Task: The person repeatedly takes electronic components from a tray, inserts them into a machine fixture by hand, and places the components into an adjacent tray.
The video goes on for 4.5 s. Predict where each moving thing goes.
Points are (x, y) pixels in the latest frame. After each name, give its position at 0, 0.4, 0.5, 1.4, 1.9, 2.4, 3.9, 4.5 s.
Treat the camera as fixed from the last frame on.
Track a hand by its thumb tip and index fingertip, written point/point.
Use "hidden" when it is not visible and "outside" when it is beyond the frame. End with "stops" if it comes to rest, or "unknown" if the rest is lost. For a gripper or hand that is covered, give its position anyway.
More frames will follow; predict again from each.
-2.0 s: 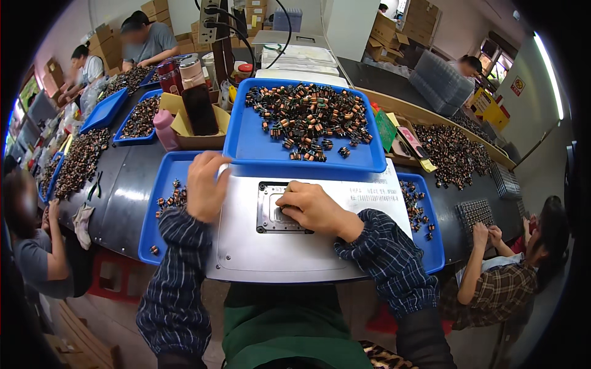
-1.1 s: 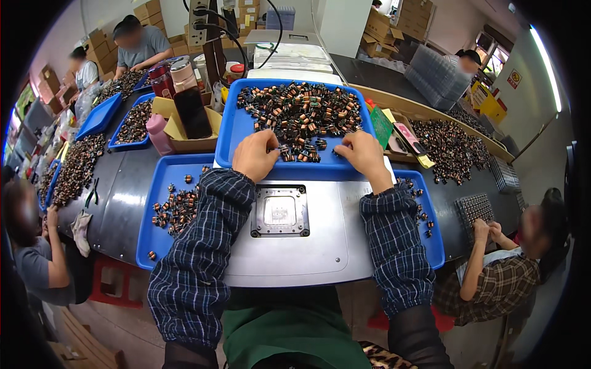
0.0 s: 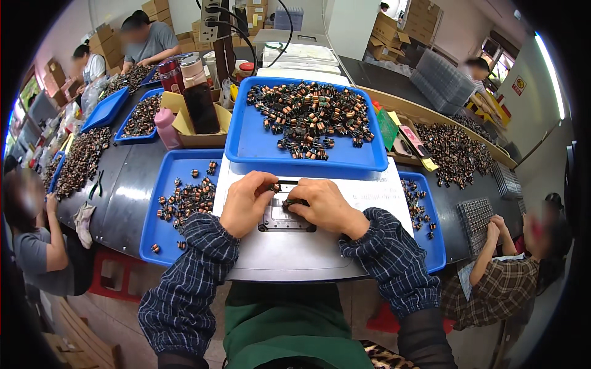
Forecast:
copper coil component: (276, 187) (279, 190) (278, 191) (289, 207) hidden hidden hidden hidden
copper coil component: hidden hidden hidden hidden (325, 152) (344, 153) (286, 203) hidden
left hand: (271, 193)/(275, 181) (273, 196)/(279, 185) (272, 196)/(279, 185) (283, 208)/(292, 201) (214, 177)/(215, 166) (281, 146)/(283, 134) (257, 159)/(259, 149) (271, 139)/(270, 118)
right hand: (291, 208)/(292, 201) (289, 207)/(292, 201) (289, 208)/(291, 202) (402, 170)/(405, 168) (322, 154)/(330, 151) (338, 154)/(346, 149) (293, 200)/(288, 193) (323, 147)/(330, 145)

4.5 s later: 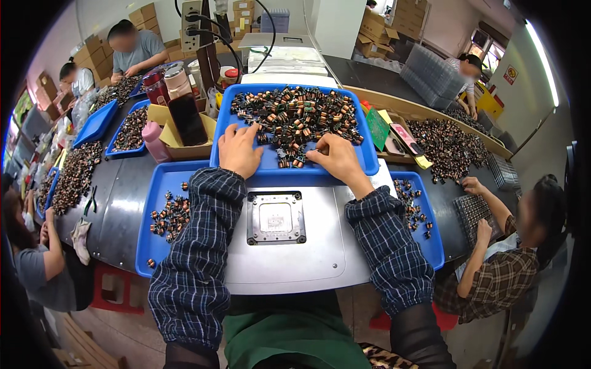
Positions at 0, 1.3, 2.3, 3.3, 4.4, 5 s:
copper coil component: (310, 155) (318, 150) (289, 193) (272, 216) hidden hidden
copper coil component: (260, 137) (274, 219) (277, 219) hidden hidden hidden
copper coil component: hidden hidden hidden (266, 148) (280, 217) hidden
copper coil component: hidden hidden hidden hidden (312, 147) (310, 159)
left hand: (257, 147)/(255, 126) (272, 217)/(275, 210) (274, 217)/(280, 211) (267, 152)/(266, 142) (275, 220)/(281, 212) (198, 190)/(200, 181)
right hand: (311, 152)/(318, 150) (315, 148)/(316, 146) (294, 198)/(287, 189) (281, 221)/(272, 214) (310, 149)/(311, 143) (316, 165)/(313, 158)

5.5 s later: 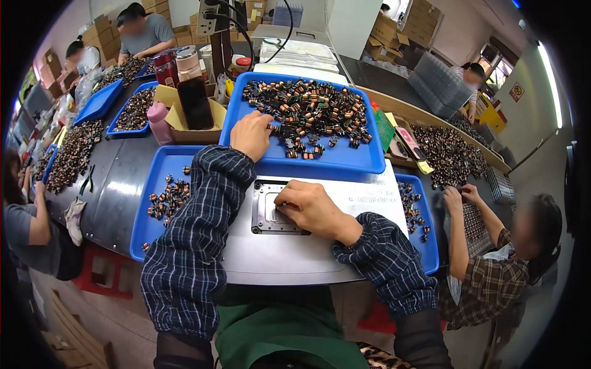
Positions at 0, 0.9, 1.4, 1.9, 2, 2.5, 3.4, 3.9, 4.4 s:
copper coil component: (272, 127) (284, 207) (245, 195) hidden hidden hidden hidden hidden hidden
copper coil component: hidden (329, 136) (282, 199) (275, 208) (276, 207) hidden hidden hidden hidden
copper coil component: hidden hidden hidden hidden (276, 130) (274, 132) (282, 207) hidden hidden
copper coil component: hidden hidden hidden hidden hidden (342, 131) (317, 175) (282, 202) (281, 205)
left hand: (266, 128)/(269, 122) (281, 205)/(283, 199) (239, 201)/(241, 190) (259, 135)/(257, 131) (271, 129)/(269, 125) (272, 140)/(275, 128) (276, 208)/(285, 201) (198, 192)/(200, 181) (271, 137)/(268, 127)
right hand: (282, 208)/(279, 202) (329, 138)/(327, 136) (287, 201)/(280, 194) (280, 208)/(275, 205) (283, 201)/(277, 198) (340, 126)/(344, 140) (315, 166)/(314, 160) (284, 203)/(282, 195) (284, 201)/(284, 196)

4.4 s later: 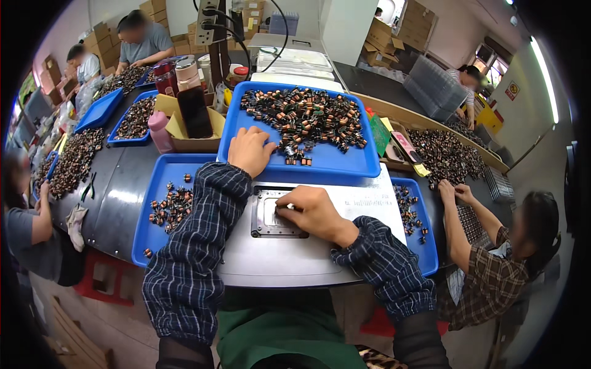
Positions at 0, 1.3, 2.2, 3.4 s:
copper coil component: (275, 148) (281, 210) hidden hidden
copper coil component: hidden (316, 152) (293, 189) hidden
copper coil component: hidden hidden (277, 146) (282, 213)
left hand: (268, 145)/(266, 136) (280, 213)/(281, 207) (274, 152)/(274, 140) (280, 212)/(284, 207)
right hand: (282, 206)/(282, 201) (315, 160)/(315, 156) (303, 189)/(302, 185) (335, 156)/(336, 147)

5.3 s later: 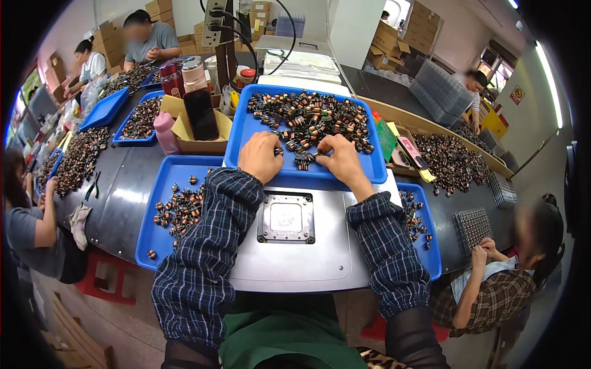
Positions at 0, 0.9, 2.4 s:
copper coil component: (319, 154) (294, 201) hidden
copper coil component: (278, 151) (277, 193) (288, 218)
left hand: (276, 155)/(278, 145) (273, 197)/(277, 190) (281, 220)/(290, 212)
right hand: (321, 155)/(325, 148) (296, 206)/(288, 196) (310, 164)/(308, 149)

